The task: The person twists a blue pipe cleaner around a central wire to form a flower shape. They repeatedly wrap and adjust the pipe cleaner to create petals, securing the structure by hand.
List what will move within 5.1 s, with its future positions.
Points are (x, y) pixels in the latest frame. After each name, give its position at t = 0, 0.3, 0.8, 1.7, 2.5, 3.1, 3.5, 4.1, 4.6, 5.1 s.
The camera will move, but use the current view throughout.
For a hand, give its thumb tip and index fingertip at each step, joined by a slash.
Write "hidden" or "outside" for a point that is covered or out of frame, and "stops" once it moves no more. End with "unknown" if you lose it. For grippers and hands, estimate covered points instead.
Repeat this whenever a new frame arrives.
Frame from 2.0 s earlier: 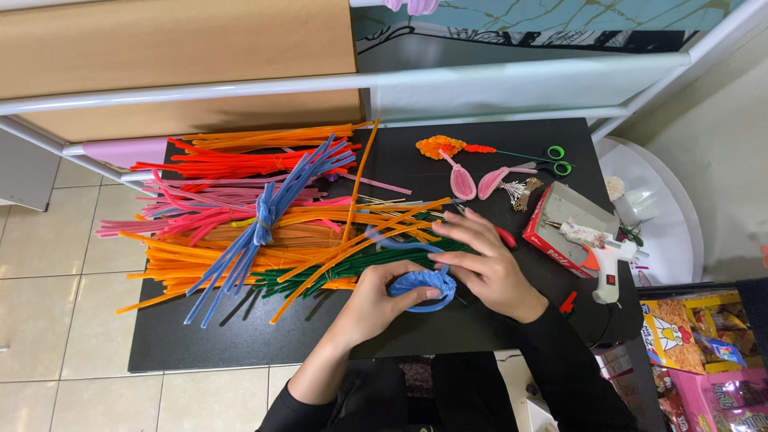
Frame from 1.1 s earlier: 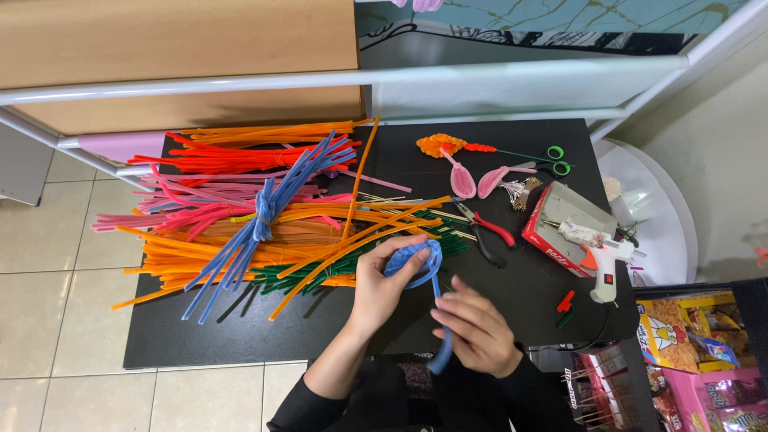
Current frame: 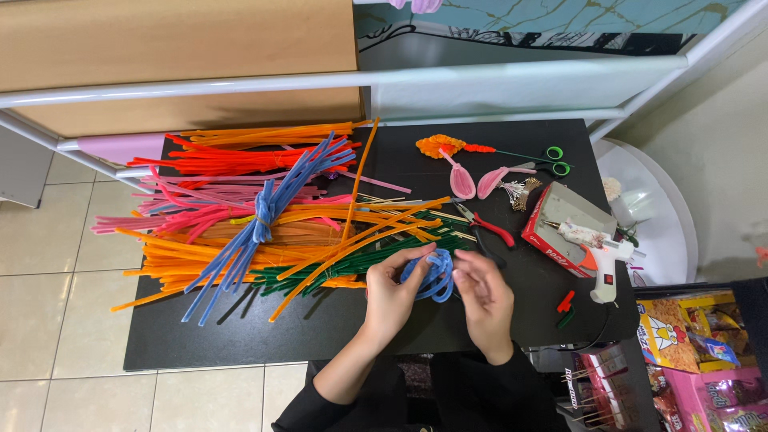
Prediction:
blue pipe cleaner petal on a thin wire: (432, 275) (432, 278) (450, 298) (456, 312) (413, 266) (422, 289) (428, 308) (434, 310) (436, 304) (432, 299)
left hand: (433, 260)/(434, 246) (434, 264)/(436, 248) (455, 284)/(460, 270) (469, 313)/(452, 279) (419, 256)/(420, 239) (436, 280)/(439, 266) (443, 301)/(443, 288) (446, 306)/(448, 296) (443, 296)/(445, 295) (440, 294)/(448, 285)
right hand: (456, 272)/(453, 256) (443, 264)/(440, 258) (469, 216)/(467, 209) (445, 207)/(445, 203) (444, 299)/(435, 293) (487, 325)/(481, 318) (481, 290)/(476, 283) (470, 301)/(460, 298) (457, 294)/(454, 291) (459, 300)/(457, 276)

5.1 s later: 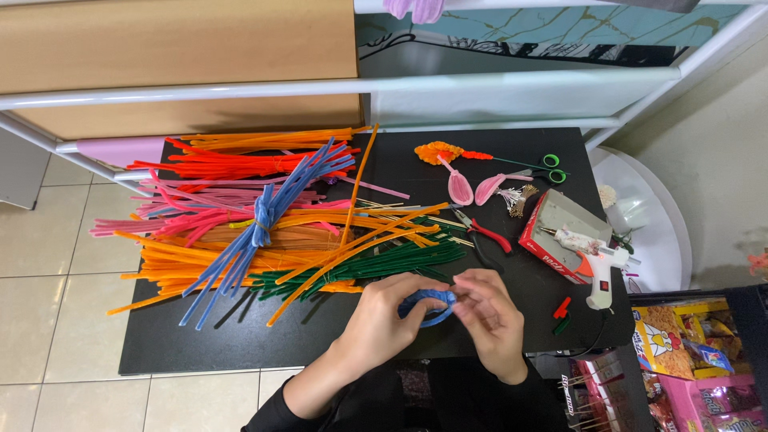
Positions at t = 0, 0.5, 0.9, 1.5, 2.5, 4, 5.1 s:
blue pipe cleaner petal on a thin wire: (431, 305) (435, 309) (433, 315) (436, 316) (417, 286) (431, 305) (441, 305)
left hand: (439, 300)/(447, 291) (445, 305)/(450, 296) (443, 312)/(442, 308) (449, 313)/(452, 300) (423, 271)/(425, 259) (444, 278)/(447, 273) (446, 289)/(451, 284)
right hand: (457, 307)/(455, 282) (478, 274)/(471, 276) (448, 288)/(442, 293) (499, 240)/(494, 239) (466, 284)/(464, 287) (451, 284)/(455, 290) (459, 259)/(456, 261)

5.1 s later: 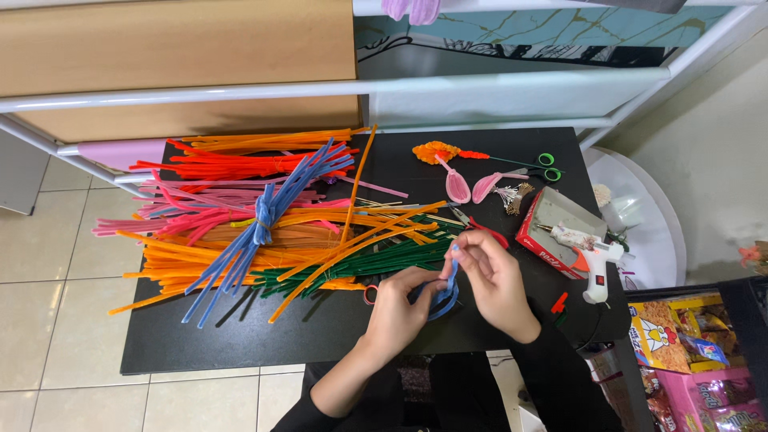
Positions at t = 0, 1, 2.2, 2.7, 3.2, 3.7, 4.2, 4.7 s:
blue pipe cleaner petal on a thin wire: (439, 298) (438, 301) (423, 287) (439, 299) (429, 294) (433, 304) (431, 299) (437, 309)
left hand: (443, 283)/(449, 278) (437, 293)/(451, 281) (419, 262)/(423, 260) (446, 280)/(446, 265) (436, 272)/(443, 266) (437, 283)/(446, 279) (438, 278)/(440, 259) (439, 289)/(446, 283)
right hand: (456, 252)/(453, 254) (435, 264)/(425, 260) (449, 308)/(447, 299) (479, 270)/(472, 259) (460, 275)/(455, 269) (462, 288)/(473, 293) (452, 279)/(446, 276) (441, 256)/(435, 258)

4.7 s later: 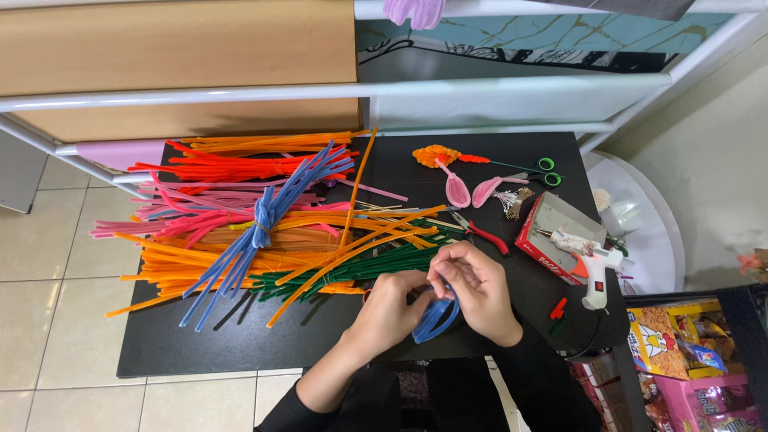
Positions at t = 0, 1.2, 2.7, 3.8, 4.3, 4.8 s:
blue pipe cleaner petal on a thin wire: (436, 314) (443, 331) (419, 286) (418, 273) (416, 277) (424, 279)
left hand: (438, 294)/(445, 289) (456, 318)/(457, 300) (429, 279)/(434, 261) (438, 261)/(439, 247) (435, 251)/(431, 246) (429, 253)/(438, 239)
right hand: (440, 261)/(433, 264) (466, 253)/(460, 255) (439, 274)/(436, 264) (447, 241)/(453, 241) (444, 238)/(446, 238) (437, 252)/(440, 245)

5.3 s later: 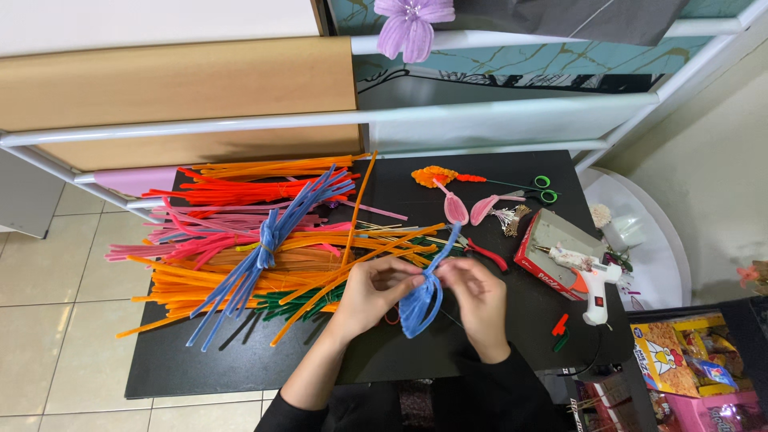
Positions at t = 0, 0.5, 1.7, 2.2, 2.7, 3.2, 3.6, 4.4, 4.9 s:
blue pipe cleaner petal on a thin wire: (420, 304) (427, 314) (434, 318) (433, 314) (432, 304) (427, 313) (429, 313) (425, 312) (418, 303)
left hand: (424, 282)/(424, 271) (435, 299)/(430, 279) (441, 305)/(440, 282) (437, 298)/(437, 277) (435, 287)/(433, 267) (432, 292)/(430, 271) (427, 296)/(433, 276) (442, 298)/(442, 279) (431, 291)/(430, 273)
right hand: (442, 268)/(441, 262) (447, 286)/(446, 280) (452, 297)/(459, 297) (444, 297)/(453, 298) (439, 297)/(441, 292) (440, 294)/(439, 292) (442, 259)/(439, 270) (440, 258)/(439, 255) (440, 278)/(433, 274)

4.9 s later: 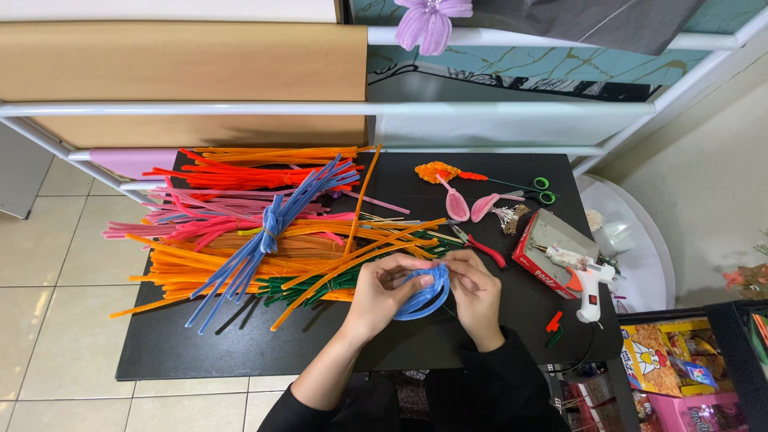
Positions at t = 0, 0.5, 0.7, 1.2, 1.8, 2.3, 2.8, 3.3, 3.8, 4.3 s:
blue pipe cleaner petal on a thin wire: (422, 292) (429, 292) (428, 293) (426, 289) (431, 297) (425, 289) (426, 285) (413, 277) (411, 256) (410, 251)
left hand: (438, 280)/(437, 263) (438, 279)/(432, 263) (438, 280)/(432, 263) (434, 275)/(427, 255) (435, 284)/(435, 266) (444, 282)/(435, 252) (444, 286)/(439, 271) (426, 268)/(426, 257) (426, 259)/(422, 247) (417, 253)/(422, 251)
right hand: (444, 269)/(438, 265) (449, 283)/(445, 271) (447, 279)/(442, 266) (433, 292)/(435, 273) (442, 268)/(445, 273) (447, 258)/(445, 260) (453, 260)/(452, 264) (449, 266)/(441, 257) (426, 278)/(422, 277) (429, 281)/(431, 261)

